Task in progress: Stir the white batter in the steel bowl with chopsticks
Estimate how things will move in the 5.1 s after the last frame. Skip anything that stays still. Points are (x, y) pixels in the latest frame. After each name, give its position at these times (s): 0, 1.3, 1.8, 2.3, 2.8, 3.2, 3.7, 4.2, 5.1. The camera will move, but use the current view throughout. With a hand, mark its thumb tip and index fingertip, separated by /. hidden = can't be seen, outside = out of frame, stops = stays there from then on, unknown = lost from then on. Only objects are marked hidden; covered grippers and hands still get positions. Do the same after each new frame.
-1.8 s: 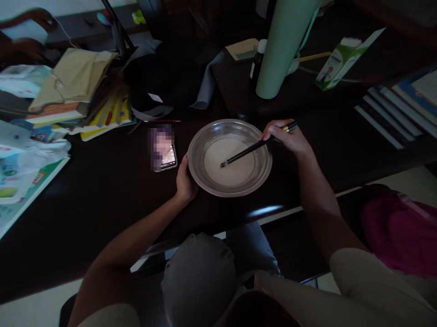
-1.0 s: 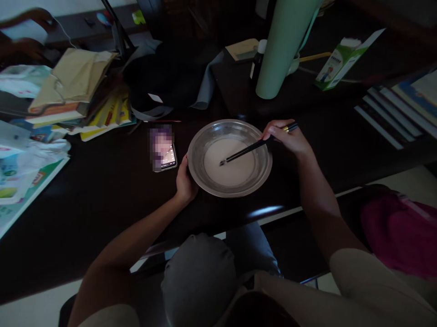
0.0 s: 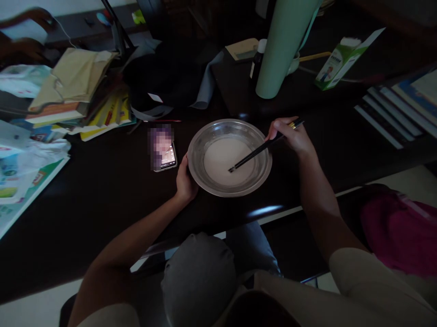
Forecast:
pair of black chopsticks: (266, 144) (257, 144) (261, 141) (267, 142) (260, 146) (260, 146) (264, 139) (268, 143) (260, 146)

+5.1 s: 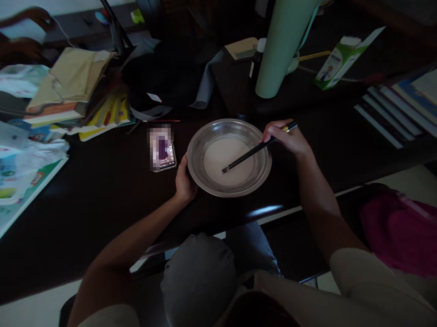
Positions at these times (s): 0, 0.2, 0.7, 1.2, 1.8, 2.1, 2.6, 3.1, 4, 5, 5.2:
pair of black chopsticks: (260, 146) (266, 140) (268, 143) (261, 147) (263, 139) (258, 142) (266, 140) (266, 145) (263, 145) (263, 138) (264, 146)
right hand: (267, 127)/(264, 140) (274, 119)/(270, 136) (274, 120)/(270, 138) (268, 127)/(265, 140) (272, 121)/(267, 135) (268, 125)/(264, 138) (274, 120)/(270, 135) (271, 122)/(269, 138) (269, 125)/(267, 139) (272, 121)/(268, 134) (271, 125)/(267, 140)

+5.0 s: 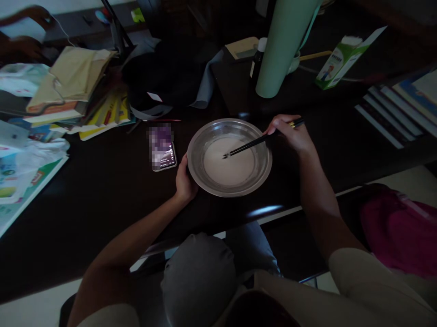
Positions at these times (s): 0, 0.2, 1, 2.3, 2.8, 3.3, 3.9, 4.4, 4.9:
pair of black chopsticks: (264, 138) (264, 146) (267, 143) (264, 144) (259, 145) (258, 145) (258, 143) (269, 138) (271, 138)
right hand: (272, 121)/(268, 134) (271, 125)/(268, 140) (272, 121)/(270, 137) (271, 122)/(267, 138) (267, 126)/(264, 139) (267, 127)/(263, 139) (267, 126)/(262, 139) (279, 114)/(274, 133) (280, 114)/(274, 132)

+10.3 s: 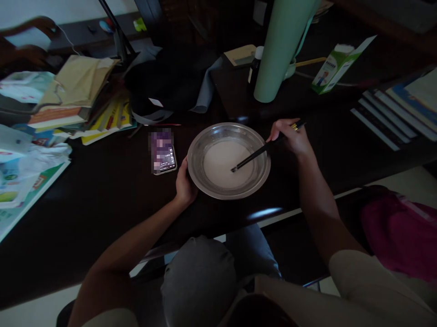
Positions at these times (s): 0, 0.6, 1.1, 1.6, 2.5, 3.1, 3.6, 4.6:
pair of black chopsticks: (268, 145) (256, 146) (261, 140) (265, 144) (263, 148) (258, 142) (266, 142) (258, 150)
right hand: (273, 122)/(270, 139) (263, 131)/(260, 141) (269, 123)/(266, 137) (271, 122)/(268, 139) (268, 127)/(265, 142) (266, 128)/(262, 139) (272, 122)/(269, 137) (263, 132)/(261, 143)

